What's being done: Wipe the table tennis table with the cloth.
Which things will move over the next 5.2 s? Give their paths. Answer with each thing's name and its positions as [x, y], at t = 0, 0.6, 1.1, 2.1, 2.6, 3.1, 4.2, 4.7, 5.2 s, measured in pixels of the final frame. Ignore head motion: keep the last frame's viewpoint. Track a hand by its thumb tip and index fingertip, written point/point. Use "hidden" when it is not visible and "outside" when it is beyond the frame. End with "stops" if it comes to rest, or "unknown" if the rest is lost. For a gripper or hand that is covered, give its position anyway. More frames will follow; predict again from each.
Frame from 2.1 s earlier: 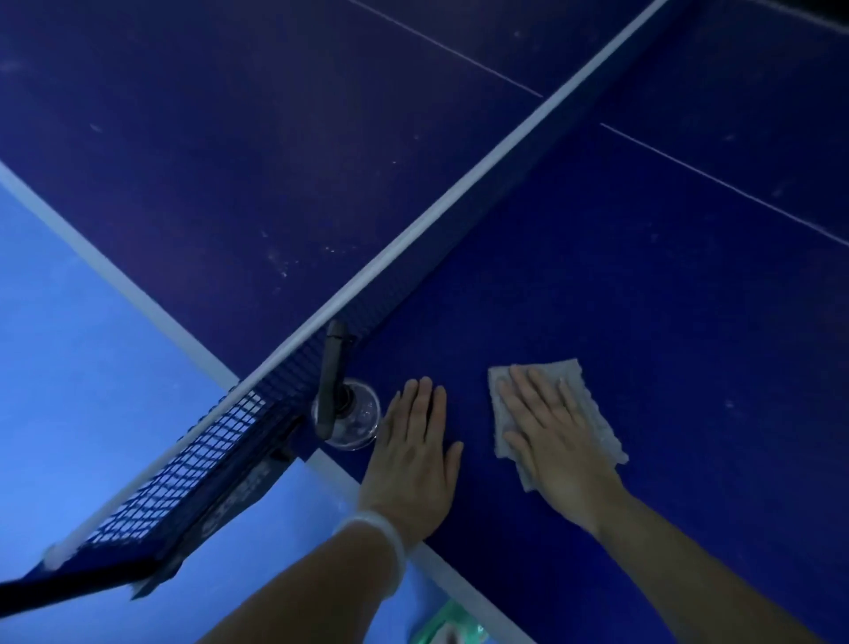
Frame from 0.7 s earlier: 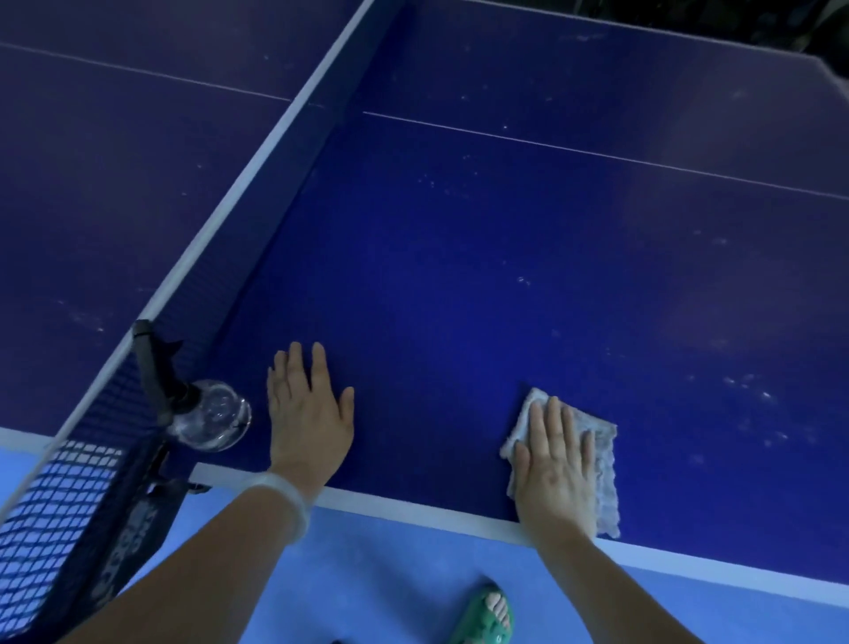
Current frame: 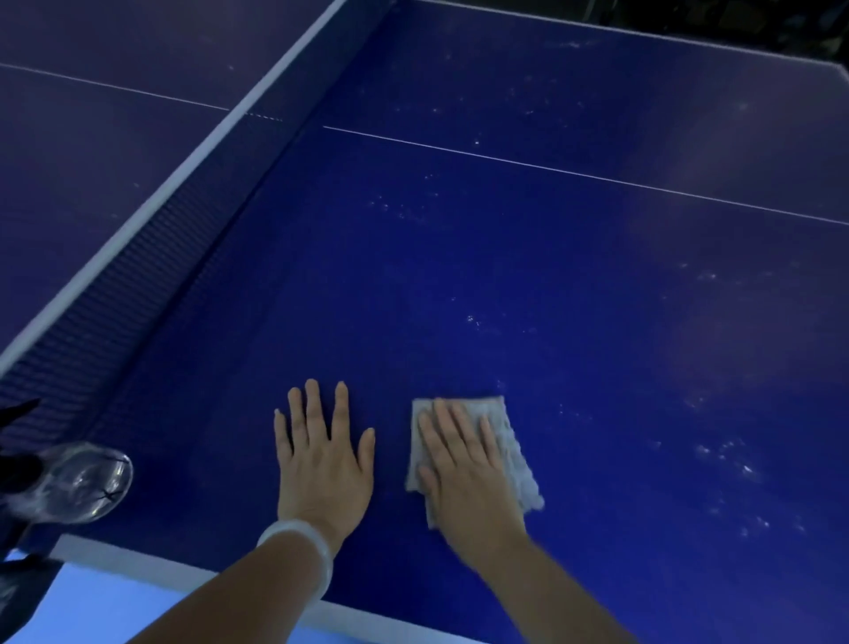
light grey cleaning cloth: [470, 458] [440, 380] [467, 405] [612, 568] [589, 594] [628, 610] outside [847, 527] [817, 430]
left hand: [365, 428]/[333, 385] [365, 430]/[333, 392] [365, 430]/[333, 392] [362, 431]/[333, 389] [365, 434]/[335, 392] [379, 435]/[359, 388] [554, 449]/[517, 406] [559, 446]/[520, 400] [557, 449]/[516, 407]
right hand: [430, 466]/[429, 416] [407, 382]/[405, 338] [425, 404]/[440, 356] [575, 516]/[618, 497] [547, 554]/[583, 526] [582, 588]/[600, 537] [812, 567]/[832, 540] [804, 487]/[839, 463] [767, 416]/[799, 394]

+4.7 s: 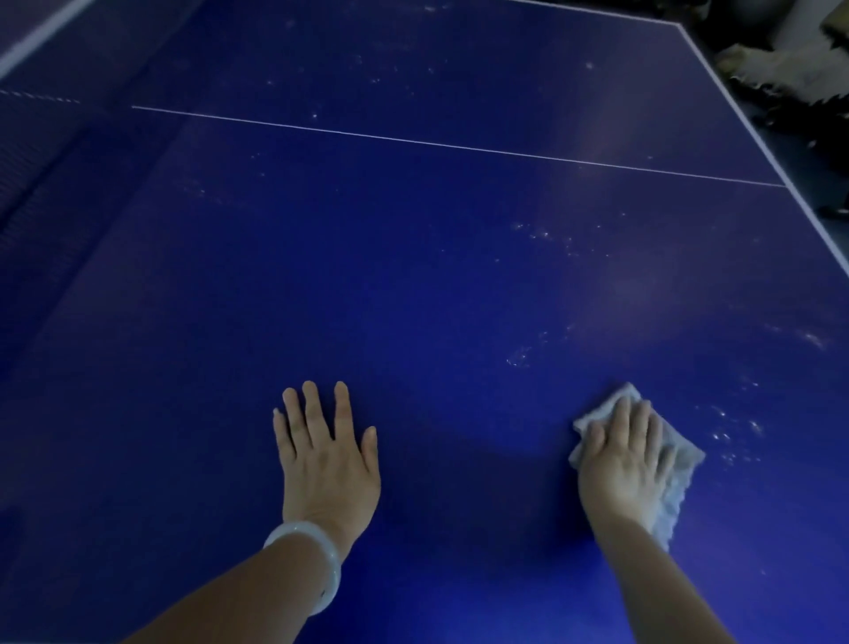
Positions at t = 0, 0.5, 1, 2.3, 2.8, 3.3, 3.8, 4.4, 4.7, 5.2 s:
light grey cleaning cloth: [638, 457] [627, 369] [542, 434] [544, 592] [773, 611] [833, 590] [686, 470] [739, 445] [703, 471] [785, 453]
left hand: [364, 427]/[331, 384] [366, 430]/[333, 392] [365, 429]/[332, 389] [380, 445]/[360, 396] [582, 452]/[539, 402] [572, 453]/[533, 411] stops
right hand: [604, 426]/[636, 399] [586, 363]/[613, 338] [500, 443]/[500, 400] [495, 579]/[515, 521] [729, 589]/[733, 542] [790, 574]/[785, 533] [648, 463]/[646, 416] [699, 437]/[705, 397] [669, 455]/[674, 415] [751, 424]/[783, 405]

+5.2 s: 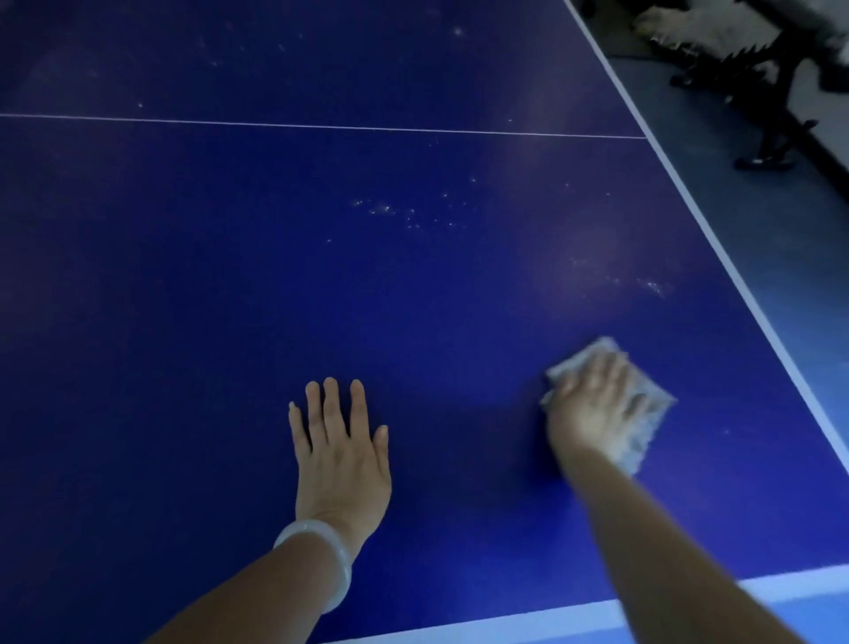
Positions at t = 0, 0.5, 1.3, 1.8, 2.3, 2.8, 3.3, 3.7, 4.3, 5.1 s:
light grey cleaning cloth: [609, 402] [647, 464] [462, 580] [633, 524] [623, 518] [710, 505] [690, 448] [745, 409] [679, 398] [820, 472]
left hand: [376, 427]/[347, 391] [378, 429]/[348, 387] [377, 429]/[350, 389] [378, 430]/[351, 389] [439, 431]/[428, 384] [566, 402]/[537, 360] stops
right hand: [577, 378]/[610, 355] [609, 432]/[640, 408] [413, 605]/[416, 534] [595, 496]/[620, 457] [582, 499]/[602, 460] [667, 492]/[674, 453] [650, 448]/[642, 404] [712, 394]/[719, 362] [646, 398]/[644, 357] [783, 458]/[777, 426]

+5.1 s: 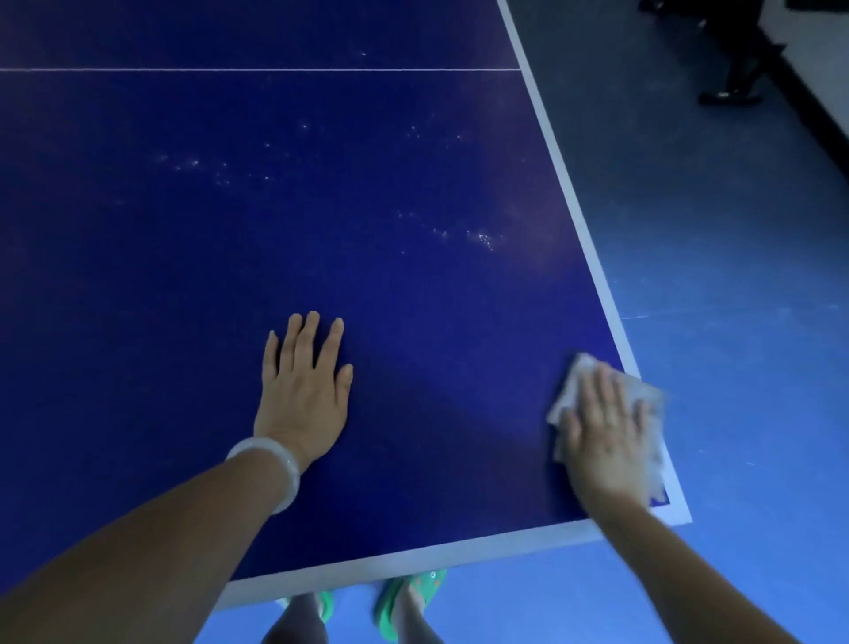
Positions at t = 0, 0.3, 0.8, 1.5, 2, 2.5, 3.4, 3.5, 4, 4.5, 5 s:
light grey cleaning cloth: [609, 425] [477, 458] [578, 375] [522, 315] [555, 214] [540, 171] [412, 101] [365, 130] [469, 146] [517, 187] [535, 194]
left hand: [342, 365]/[329, 324] [340, 361]/[329, 323] [340, 363]/[328, 324] [349, 250]/[319, 227] [357, 251]/[322, 236] [357, 251]/[320, 235] [358, 248]/[321, 231] [357, 246]/[322, 229] stops
right hand: [572, 413]/[587, 380] [438, 453]/[451, 405] [544, 350]/[572, 318] [490, 306]/[515, 272] [531, 198]/[553, 174] [519, 163]/[525, 137] [386, 102]/[390, 82] [340, 140]/[334, 107] [439, 143]/[454, 110] [489, 179]/[503, 150] [512, 192]/[521, 160]

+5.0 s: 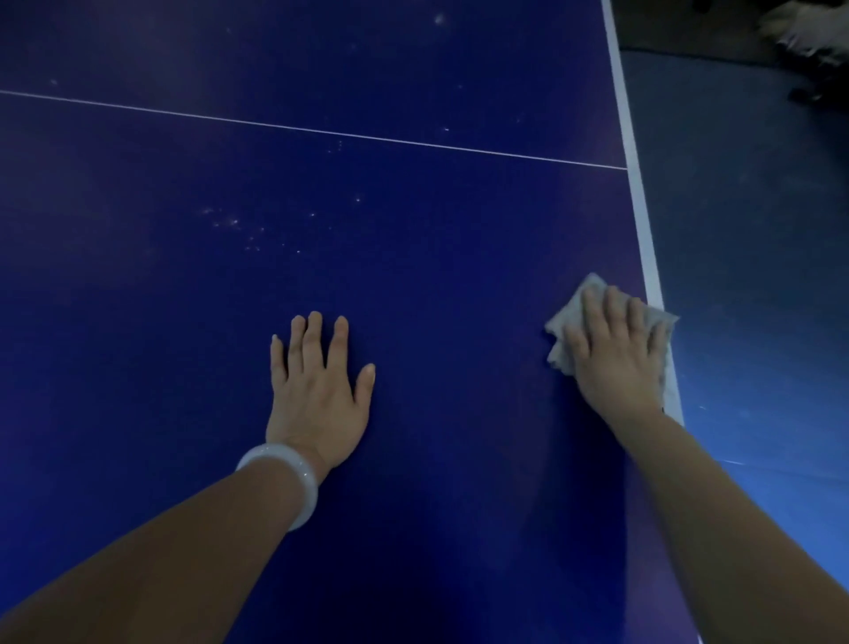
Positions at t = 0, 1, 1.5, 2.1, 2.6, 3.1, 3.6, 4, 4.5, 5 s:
light grey cleaning cloth: [612, 336] [595, 378] [415, 388] [405, 389] [268, 365] [341, 260] [389, 172] [305, 185] [264, 252] [262, 277]
left hand: [366, 362]/[336, 319] [365, 363]/[335, 319] [340, 355]/[332, 317] [156, 329]/[144, 292] [149, 328]/[148, 297] [148, 330]/[150, 302] [153, 332]/[151, 302] [148, 328]/[145, 293] stops
right hand: [581, 327]/[601, 287] [560, 365]/[583, 321] [371, 377]/[407, 333] [369, 375]/[403, 331] [221, 374]/[249, 326] [318, 265]/[324, 219] [353, 153]/[384, 138] [278, 193]/[282, 171] [239, 265]/[238, 227] [230, 287]/[239, 246]

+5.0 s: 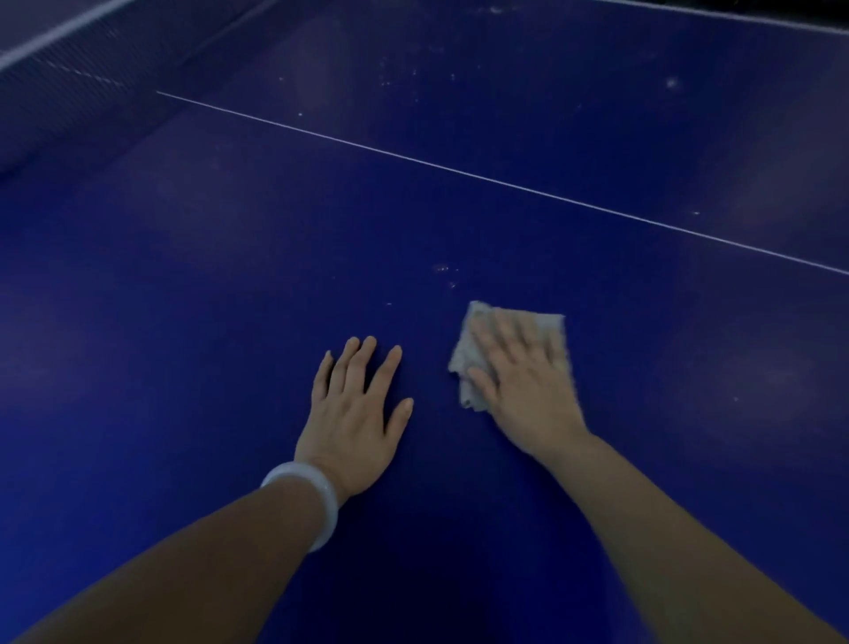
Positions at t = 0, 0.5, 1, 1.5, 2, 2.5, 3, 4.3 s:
light grey cleaning cloth: [512, 359] [496, 432] [477, 419] [443, 415] [528, 315] [529, 299] [571, 363] [346, 330]
left hand: [407, 396]/[392, 348] [404, 397]/[389, 349] [290, 357]/[287, 311] [252, 319]/[241, 286] [252, 319]/[242, 285] [251, 319]/[241, 284] [253, 322]/[241, 287] [168, 275]/[140, 249]
right hand: [481, 365]/[487, 318] [446, 424]/[484, 382] [434, 406]/[474, 365] [413, 386]/[466, 359] [496, 286]/[539, 272] [497, 274]/[541, 258] [533, 339]/[580, 322] [311, 325]/[355, 289]

